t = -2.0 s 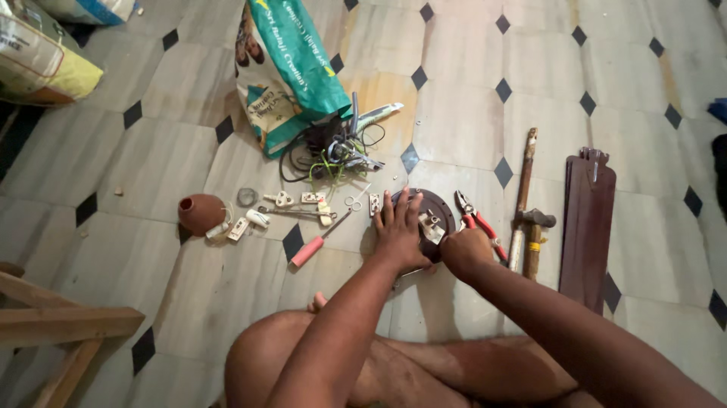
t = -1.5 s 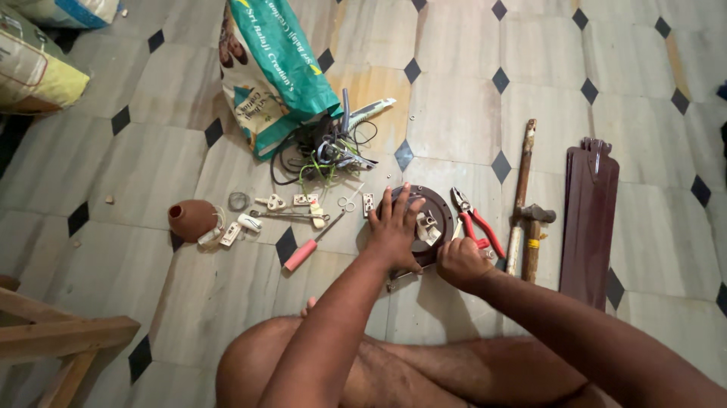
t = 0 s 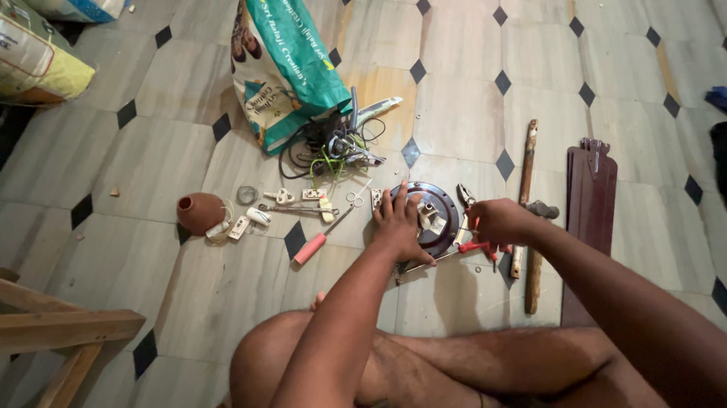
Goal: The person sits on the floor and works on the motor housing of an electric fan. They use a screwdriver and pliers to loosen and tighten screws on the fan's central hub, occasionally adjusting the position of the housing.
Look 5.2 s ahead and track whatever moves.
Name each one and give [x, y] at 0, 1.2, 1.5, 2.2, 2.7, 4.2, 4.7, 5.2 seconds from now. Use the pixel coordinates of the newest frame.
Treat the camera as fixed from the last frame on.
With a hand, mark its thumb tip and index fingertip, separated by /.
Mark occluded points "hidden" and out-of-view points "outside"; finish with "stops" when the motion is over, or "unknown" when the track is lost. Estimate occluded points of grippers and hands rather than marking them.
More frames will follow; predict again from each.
right hand: [482, 238]/[478, 232] [512, 200]/[495, 215] [505, 203]/[491, 219] [489, 212]/[484, 211] [484, 215]/[481, 212] [469, 225]/[477, 232] [505, 199]/[490, 227] [479, 221]/[479, 247]

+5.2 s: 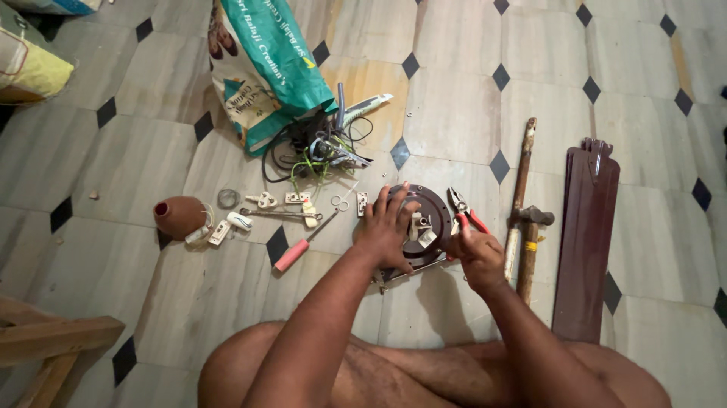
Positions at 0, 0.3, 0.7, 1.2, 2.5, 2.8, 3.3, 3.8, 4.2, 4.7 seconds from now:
right hand: [471, 228]/[471, 255] [460, 233]/[460, 248] [469, 246]/[483, 253] [464, 249]/[471, 252] [452, 256]/[471, 260] [453, 256]/[471, 254] [455, 247]/[467, 253] [462, 255]/[467, 257] stops

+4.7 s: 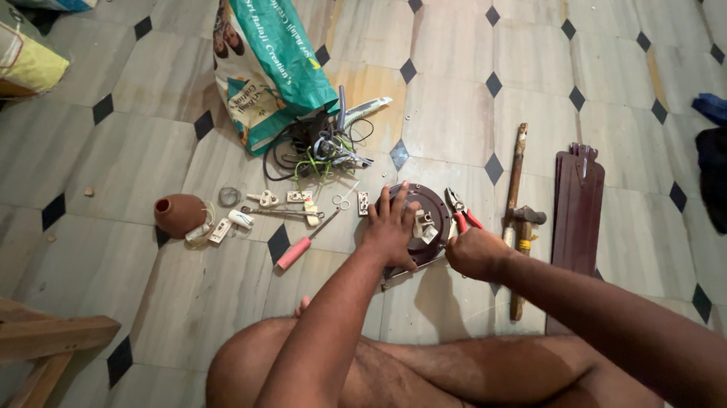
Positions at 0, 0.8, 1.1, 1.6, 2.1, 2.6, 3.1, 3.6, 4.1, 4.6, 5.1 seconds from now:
thin metal driver tool: hidden hidden [460, 233] [467, 227] [473, 218] hidden hidden hidden hidden hidden hidden
long red-handled screwdriver: [432, 263] [432, 263] [432, 263] [432, 263] [432, 263] [432, 263] [432, 263] [438, 254] [482, 246] [494, 234] [495, 234]
left hand: [414, 270]/[415, 203] [416, 270]/[409, 201] [417, 271]/[406, 200] [415, 272]/[407, 200] [411, 272]/[406, 195] stops
right hand: [462, 257]/[468, 254] [469, 253]/[469, 249] [471, 244]/[475, 238] [472, 235]/[470, 230] [474, 226]/[471, 218] [470, 233]/[482, 224] [464, 240]/[480, 241] [470, 245]/[472, 235] [490, 228]/[491, 228] [531, 205]/[511, 224] [524, 208]/[506, 225]

